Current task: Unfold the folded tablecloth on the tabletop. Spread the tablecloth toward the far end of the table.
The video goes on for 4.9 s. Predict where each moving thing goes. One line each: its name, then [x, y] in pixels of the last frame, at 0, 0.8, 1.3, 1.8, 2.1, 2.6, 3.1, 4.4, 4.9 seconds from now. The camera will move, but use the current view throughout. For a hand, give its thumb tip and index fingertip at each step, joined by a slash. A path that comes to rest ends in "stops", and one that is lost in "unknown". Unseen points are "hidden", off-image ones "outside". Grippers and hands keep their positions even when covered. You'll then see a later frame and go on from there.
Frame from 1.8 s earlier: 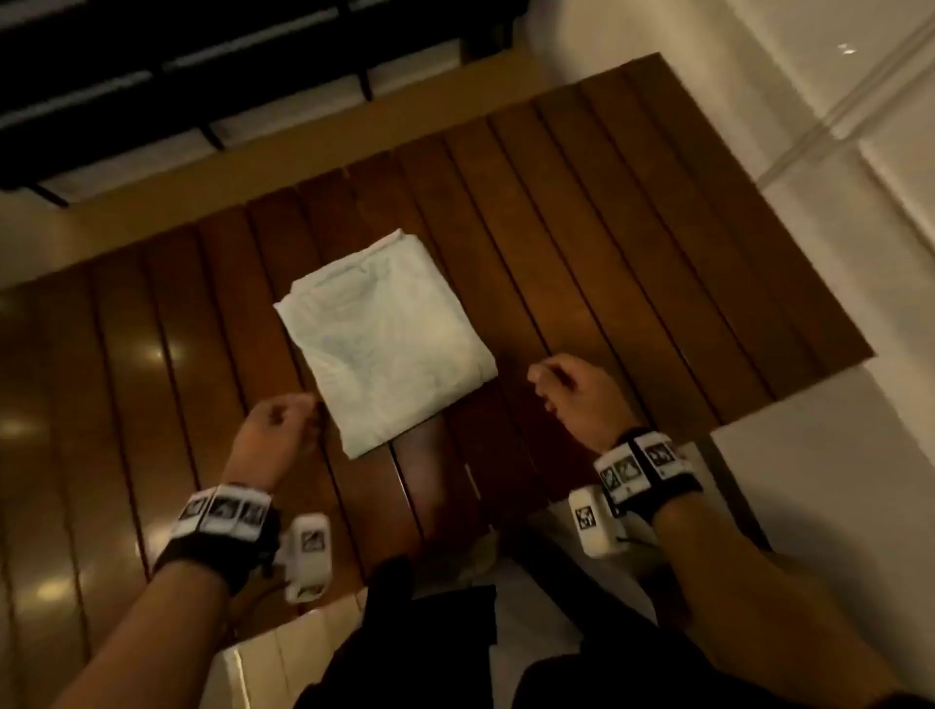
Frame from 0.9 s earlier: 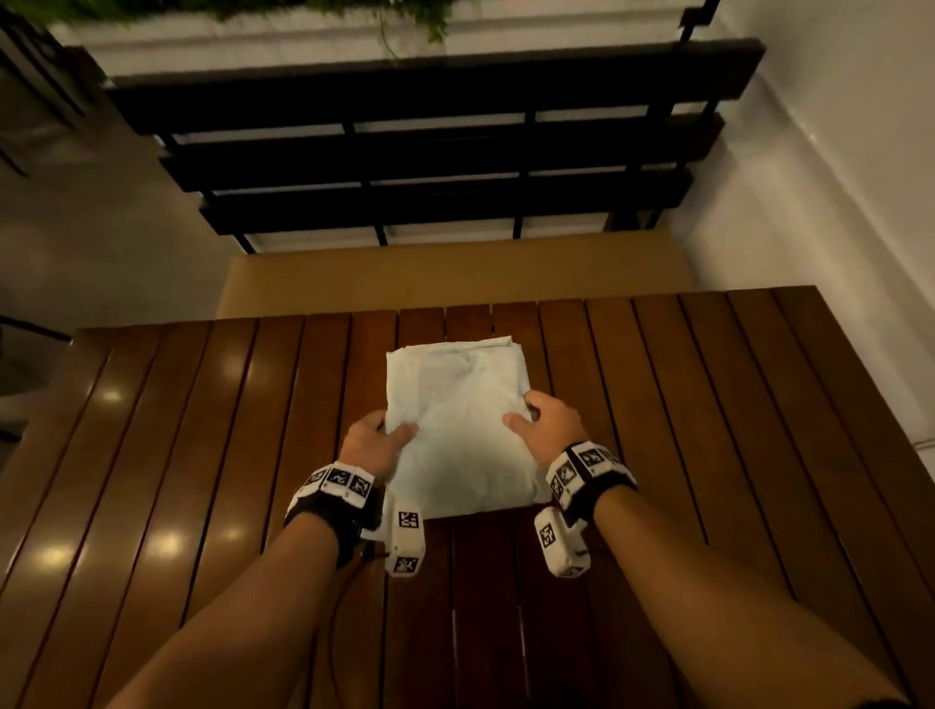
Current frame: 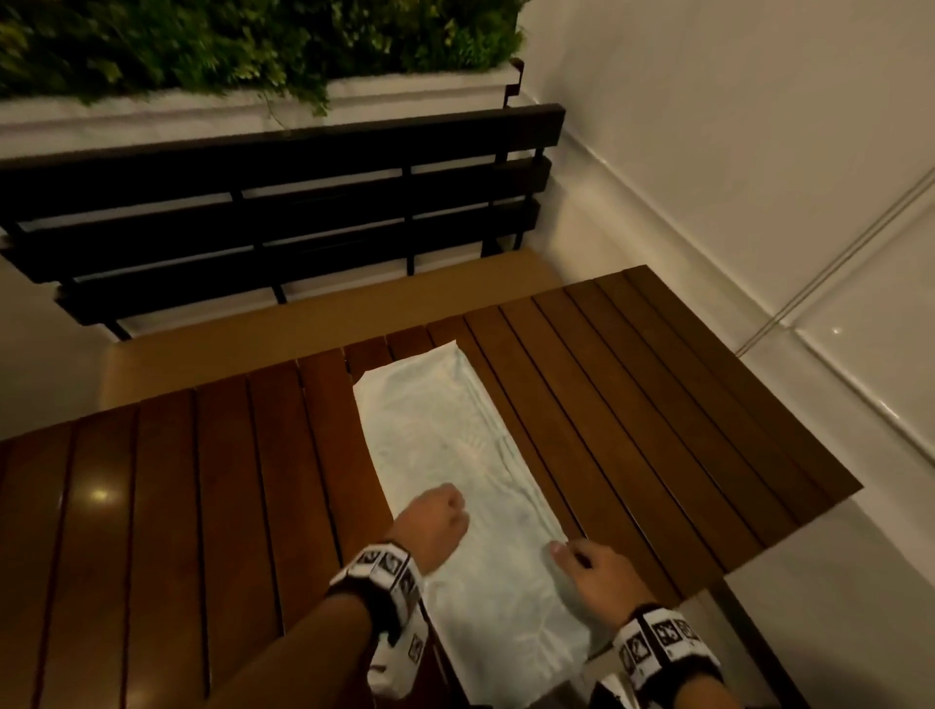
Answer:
pale blue leaf-patterned tablecloth: [472, 515] [462, 438] [443, 430] [397, 476] [410, 472] [427, 449] [473, 443] [442, 475] [445, 474]
left hand: [467, 514]/[463, 511] [465, 362]/[450, 364] [317, 381]/[311, 388] [322, 446]/[309, 439] [401, 416]/[370, 415] [500, 369]/[485, 372] [569, 386]/[564, 381] [313, 598]/[312, 588] [346, 487]/[354, 488]
right hand: [549, 548]/[557, 556] [515, 481]/[520, 463] [408, 517]/[416, 507] [372, 561]/[391, 552] [407, 553]/[449, 509] [538, 482]/[533, 478] [646, 443]/[653, 445] [488, 583]/[482, 591] [347, 589]/[373, 499]

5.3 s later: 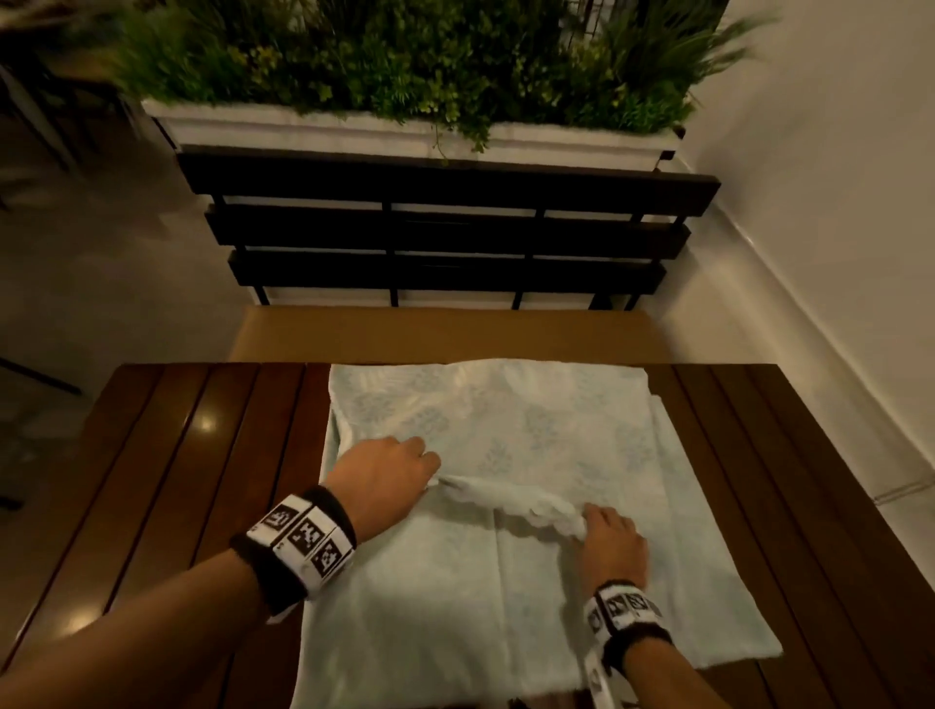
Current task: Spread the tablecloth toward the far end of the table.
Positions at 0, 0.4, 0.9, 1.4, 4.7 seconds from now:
pale blue leaf-patterned tablecloth: [519, 519] [532, 452] [520, 361] [508, 403] [496, 567]
left hand: [429, 478]/[429, 465] [481, 500]/[472, 462] [441, 298]/[439, 288] [426, 369]/[422, 359] unknown
right hand: [580, 537]/[577, 514] [637, 496]/[646, 484] [617, 276]/[614, 279] [598, 361]/[602, 359] outside

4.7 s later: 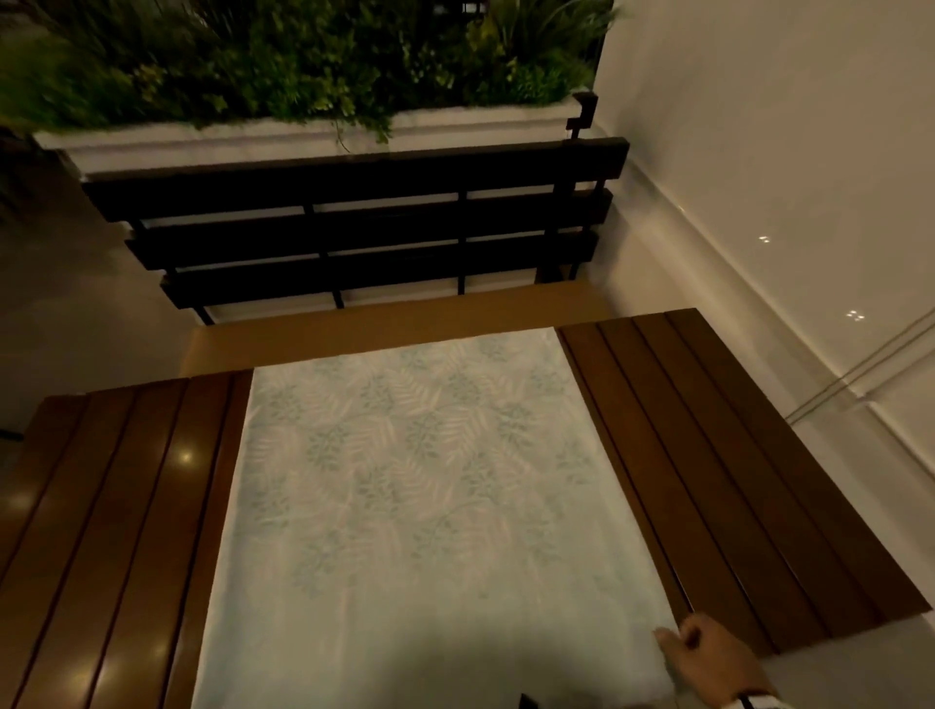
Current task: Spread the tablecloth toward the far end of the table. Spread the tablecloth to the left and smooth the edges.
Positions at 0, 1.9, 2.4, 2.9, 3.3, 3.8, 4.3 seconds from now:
pale blue leaf-patterned tablecloth: [431, 534] [482, 413] [487, 455] [423, 517] [407, 522] [305, 524] [200, 544]

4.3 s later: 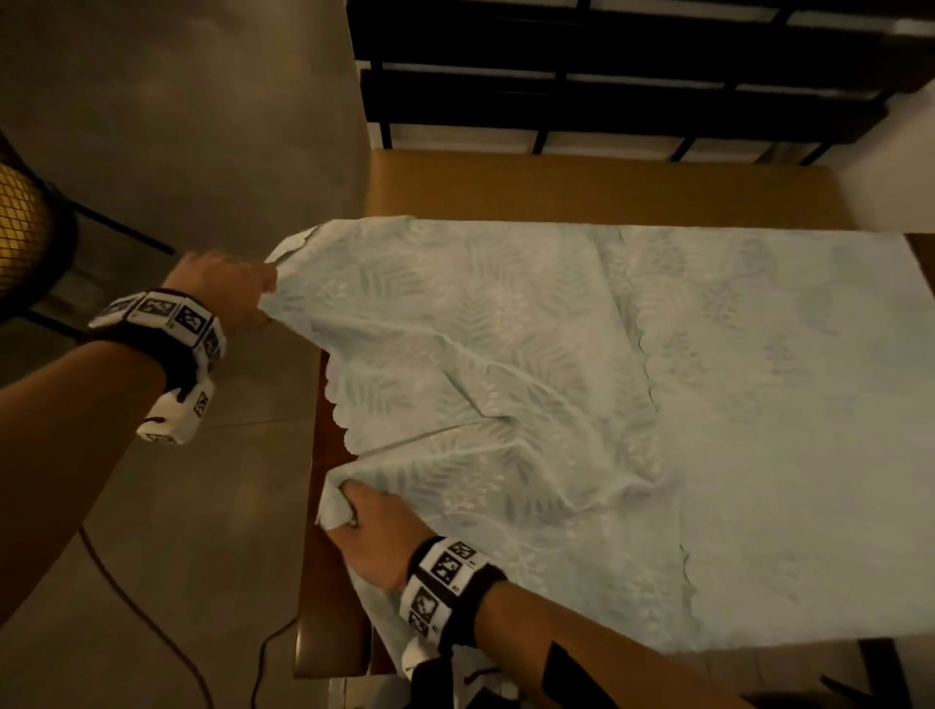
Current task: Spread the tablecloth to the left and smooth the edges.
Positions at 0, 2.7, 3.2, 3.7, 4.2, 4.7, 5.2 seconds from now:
pale blue leaf-patterned tablecloth: [628, 431] [563, 396] [618, 416] [637, 443] [595, 448] [497, 430] [505, 418]
left hand: [276, 305]/[264, 294] [365, 208]/[355, 212] [388, 530]/[374, 488] [407, 686]/[402, 680] [306, 694]/[280, 675] [275, 644]/[270, 639] [265, 616]/[269, 623]
right hand: [323, 519]/[330, 518] [634, 228]/[622, 230] [647, 445]/[654, 444] [690, 707]/[668, 642] outside/[600, 651] [274, 692]/[264, 648] outside/[308, 687]

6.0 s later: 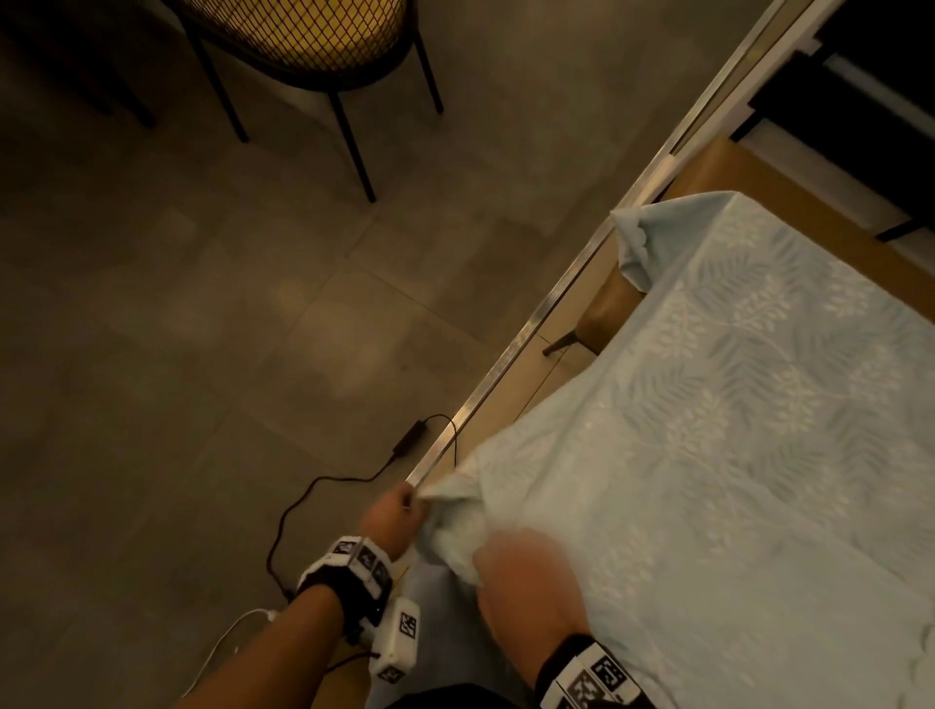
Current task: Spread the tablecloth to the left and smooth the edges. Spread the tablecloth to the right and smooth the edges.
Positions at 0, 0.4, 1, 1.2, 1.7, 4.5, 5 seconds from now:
pale blue leaf-patterned tablecloth: [738, 482] [721, 484] [785, 525] [787, 514] [787, 514] hidden hidden
left hand: [428, 502]/[424, 513] [328, 466]/[323, 471] [367, 544]/[361, 557] [381, 523]/[382, 539] [561, 294]/[556, 300] unknown
right hand: [491, 636]/[491, 605] [489, 632]/[489, 600] [541, 589]/[535, 558] [665, 588]/[664, 564] [792, 343]/[815, 332] unknown

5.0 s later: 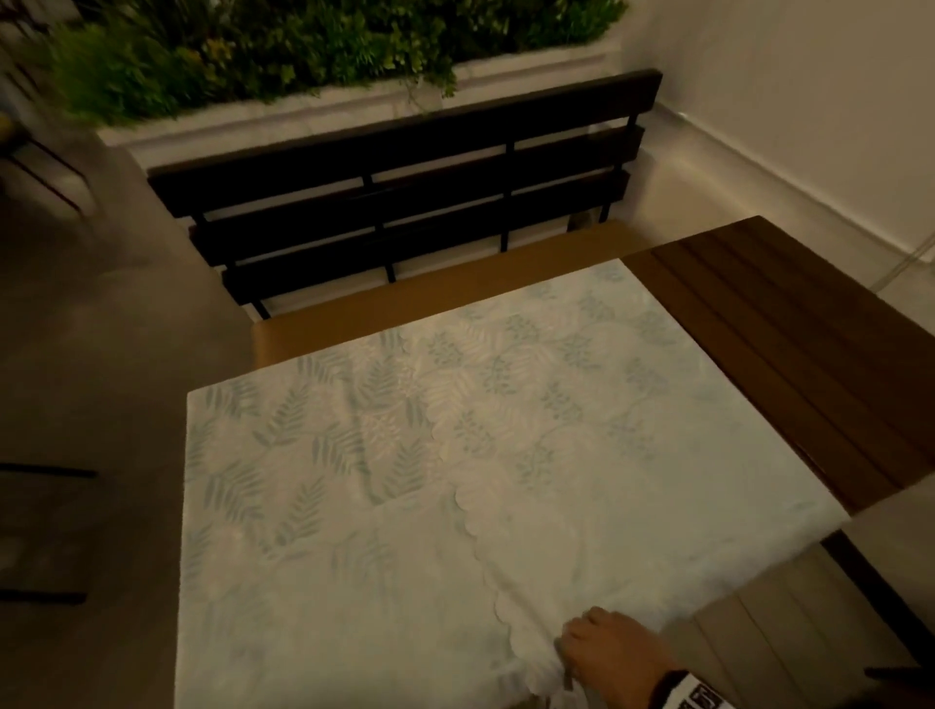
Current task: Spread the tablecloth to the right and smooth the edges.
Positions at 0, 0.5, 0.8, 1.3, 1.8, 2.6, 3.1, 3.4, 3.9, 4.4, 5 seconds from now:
pale blue leaf-patterned tablecloth: hidden hidden [488, 493] [480, 490] [493, 471] [566, 417] [656, 419] [661, 424] [583, 445] [575, 437] [632, 401]

